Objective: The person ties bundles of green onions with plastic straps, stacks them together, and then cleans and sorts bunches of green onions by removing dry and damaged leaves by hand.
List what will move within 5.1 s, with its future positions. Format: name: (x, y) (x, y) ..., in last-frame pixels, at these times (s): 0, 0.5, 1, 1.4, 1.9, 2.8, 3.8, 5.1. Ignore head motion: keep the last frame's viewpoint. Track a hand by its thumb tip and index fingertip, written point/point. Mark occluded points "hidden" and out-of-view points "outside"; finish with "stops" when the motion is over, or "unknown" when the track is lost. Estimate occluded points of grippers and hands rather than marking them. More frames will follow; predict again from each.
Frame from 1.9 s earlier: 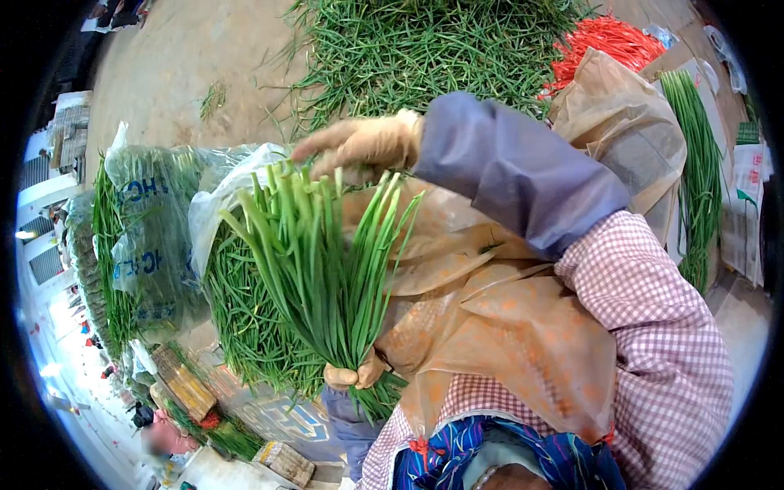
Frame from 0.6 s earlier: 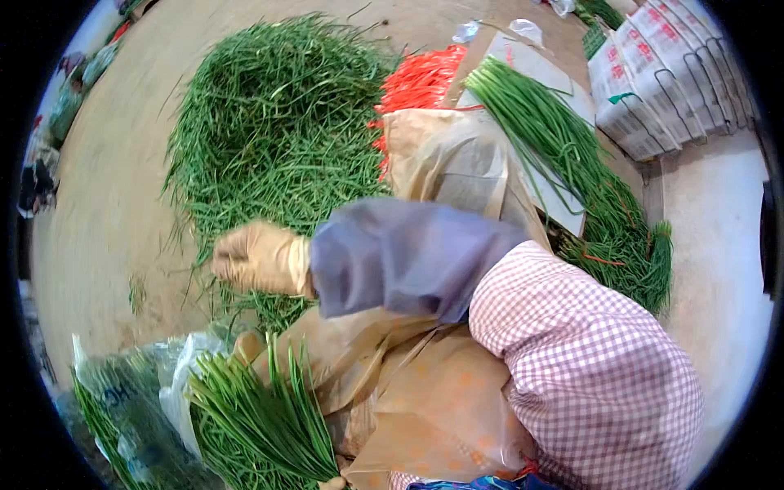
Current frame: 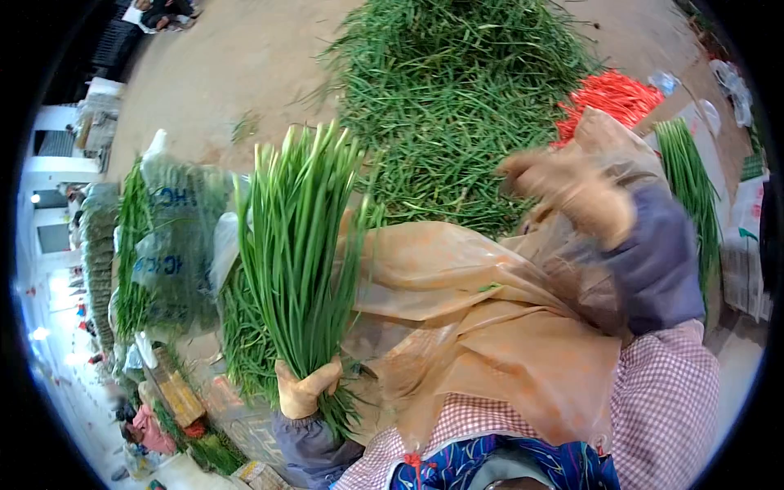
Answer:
bunch of green onions: (298, 260) (382, 289) (380, 292) (375, 296) (382, 298) (392, 289) (383, 300) (377, 293)
left hand: (335, 366)/(328, 350) (356, 376)/(325, 332) (370, 374)/(331, 331) (360, 374)/(330, 333) (353, 367)/(339, 331) (359, 367)/(340, 326) (364, 378)/(324, 327) (370, 378)/(330, 334)
right hand: (522, 179)/(506, 176) (379, 149)/(363, 166) (406, 247)/(369, 183) (396, 260)/(379, 247) (403, 256)/(375, 241) (420, 177)/(401, 162) (523, 72)/(514, 60) (410, 198)/(410, 203)

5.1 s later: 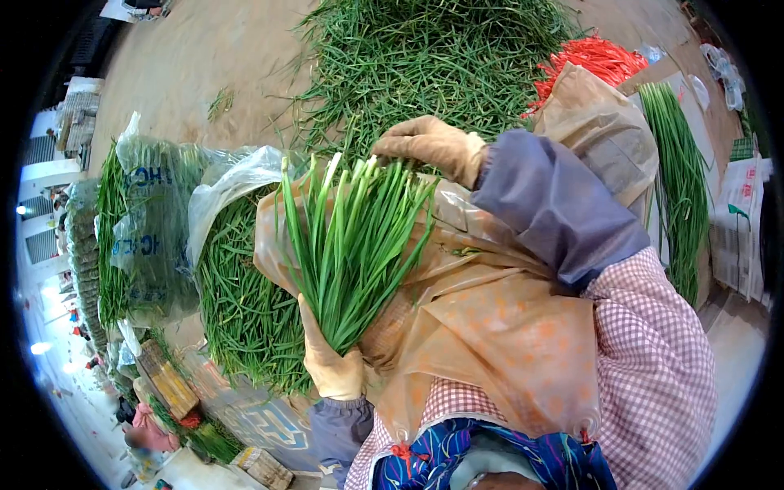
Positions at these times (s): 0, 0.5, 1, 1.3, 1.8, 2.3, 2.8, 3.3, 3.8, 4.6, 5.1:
bunch of green onions: (347, 251) (349, 247) (347, 252) (346, 255) (357, 277) (353, 290) (364, 279) (412, 265) (416, 264) (409, 265) (411, 271)
left hand: (344, 344)/(298, 296) (345, 335)/(302, 298) (348, 341)/(302, 303) (348, 347)/(299, 307) (378, 365)/(322, 325) (303, 297)/(233, 263) (349, 249)/(333, 201) (434, 280)/(431, 232) (440, 285)/(443, 235) (432, 286)/(433, 234) (410, 277)/(432, 236)
right hand: (376, 147)/(377, 154) (431, 217)/(434, 200) (466, 164)/(450, 135) (429, 230)/(419, 219) (397, 186)/(360, 200) (390, 162)/(337, 191) (362, 207)/(337, 197) (410, 192)/(404, 190) (414, 151)/(410, 176) (428, 171)/(430, 161) (445, 64)/(389, 92)

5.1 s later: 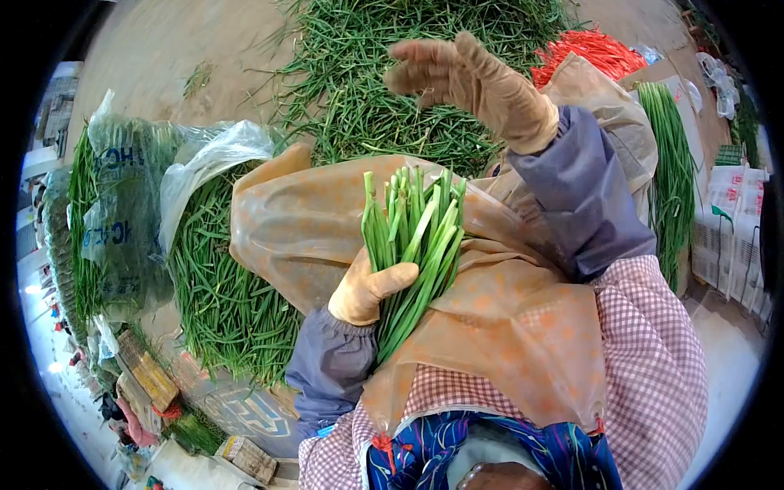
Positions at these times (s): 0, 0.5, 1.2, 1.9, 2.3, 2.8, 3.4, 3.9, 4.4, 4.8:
bunch of green onions: (410, 260) (405, 259) (391, 278) (493, 148) (476, 137) (489, 132) (512, 76) (503, 89) (497, 93) (492, 92)
left hand: (413, 268)/(431, 221) (378, 242)/(409, 203) (406, 242)/(410, 203) (418, 253)/(421, 228) (339, 202)/(328, 161) (472, 154)/(462, 156) (312, 183)/(323, 176) (451, 179)/(441, 171) (442, 169)/(431, 145) (471, 158)/(470, 126)
right hand: (464, 36)/(394, 61) (482, 99)/(431, 93) (369, 175)/(360, 136) outside outside (543, 0)/outside (637, 1)/outside (617, 2)/outside (602, 3)/outside outside

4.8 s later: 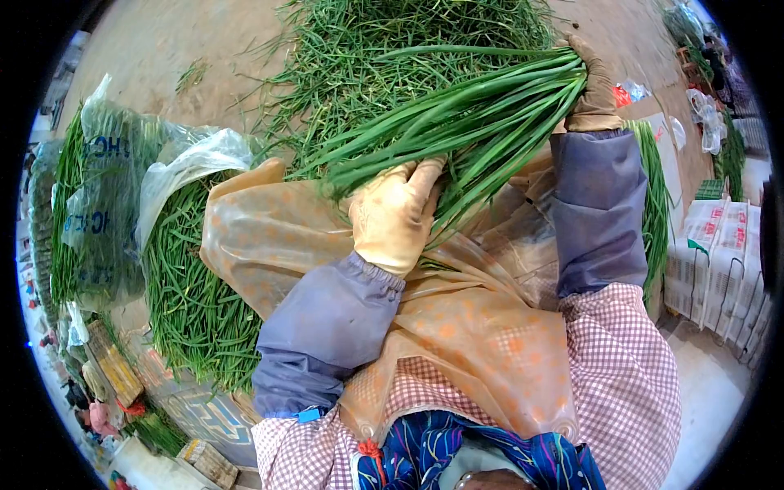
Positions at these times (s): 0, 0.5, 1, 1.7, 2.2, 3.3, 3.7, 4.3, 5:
bunch of green onions: (466, 125) (474, 128) (470, 132) (470, 137) (472, 133) (468, 133) (453, 131) (610, 105) (589, 155)
left hand: (434, 191)/(436, 159) (422, 185)/(419, 173) (416, 194)/(415, 192) (412, 203)/(413, 204) (356, 235)/(359, 235) (362, 183)/(360, 189) (285, 157)/(264, 120) (314, 139)/(329, 79) (590, 196)/(593, 154)
right hand: (574, 38)/(565, 36) (576, 37)/(566, 35) (571, 36)/(564, 30) (567, 36)/(563, 28) (557, 34)/(566, 32) (570, 36)/(567, 39) (563, 34)/(560, 35) (618, 44)/(629, 32) (675, 193)/(674, 170)

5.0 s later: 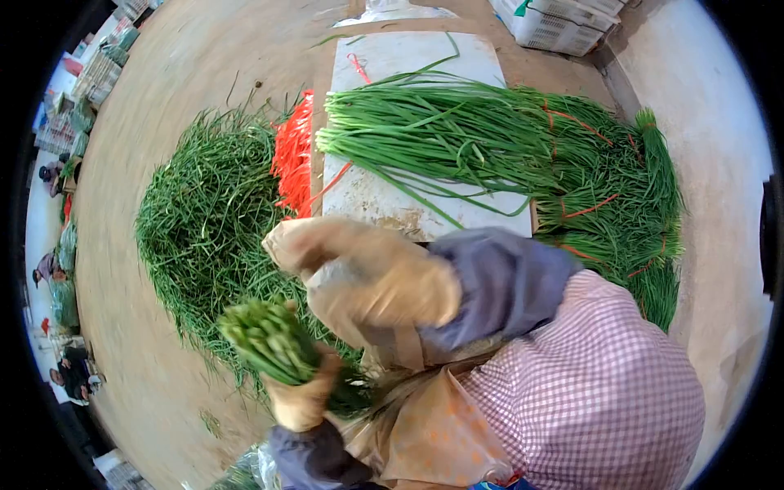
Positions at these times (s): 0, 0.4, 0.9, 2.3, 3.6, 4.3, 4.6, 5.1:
bunch of green onions: (292, 353) (322, 145) (360, 135) (399, 130) hidden hidden hidden hidden
left hand: (331, 354)/(298, 325) (340, 157)/(323, 103) (403, 134)/(403, 94) (361, 146)/(349, 149) outside outside outside outside
right hand: (316, 298)/(299, 257) (476, 157)/(486, 159) (515, 119)/(510, 121) (417, 160)/(398, 103) outside outside outside outside

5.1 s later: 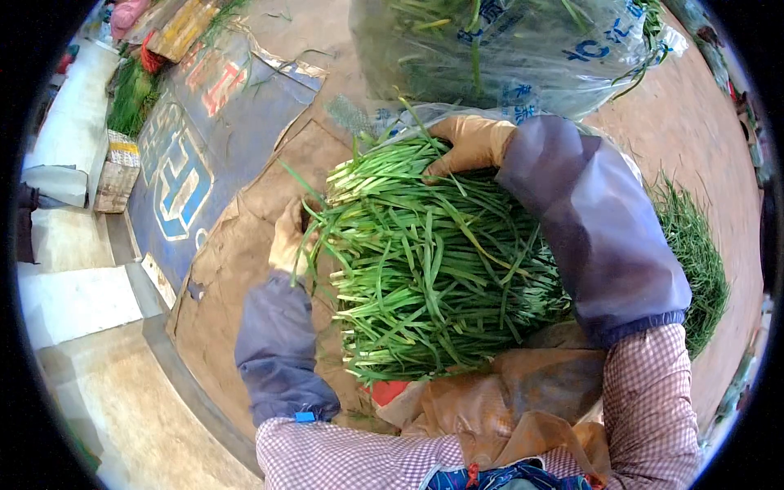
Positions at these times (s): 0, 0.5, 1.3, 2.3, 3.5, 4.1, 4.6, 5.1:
bunch of green onions: (419, 162) (421, 170) (502, 143) (749, 267) (608, 417) (628, 433) (694, 375) (688, 393)
left hand: (308, 200)/(319, 198) (322, 230)/(325, 223) (520, 156)/(433, 85) (526, 215)/(508, 146) (631, 479)/(618, 458) (609, 476)/(607, 462) (685, 387)/(690, 369) (673, 398)/(706, 373)
right hand: (428, 181)/(421, 150) (437, 190)/(430, 159) (488, 184)/(479, 146) unknown

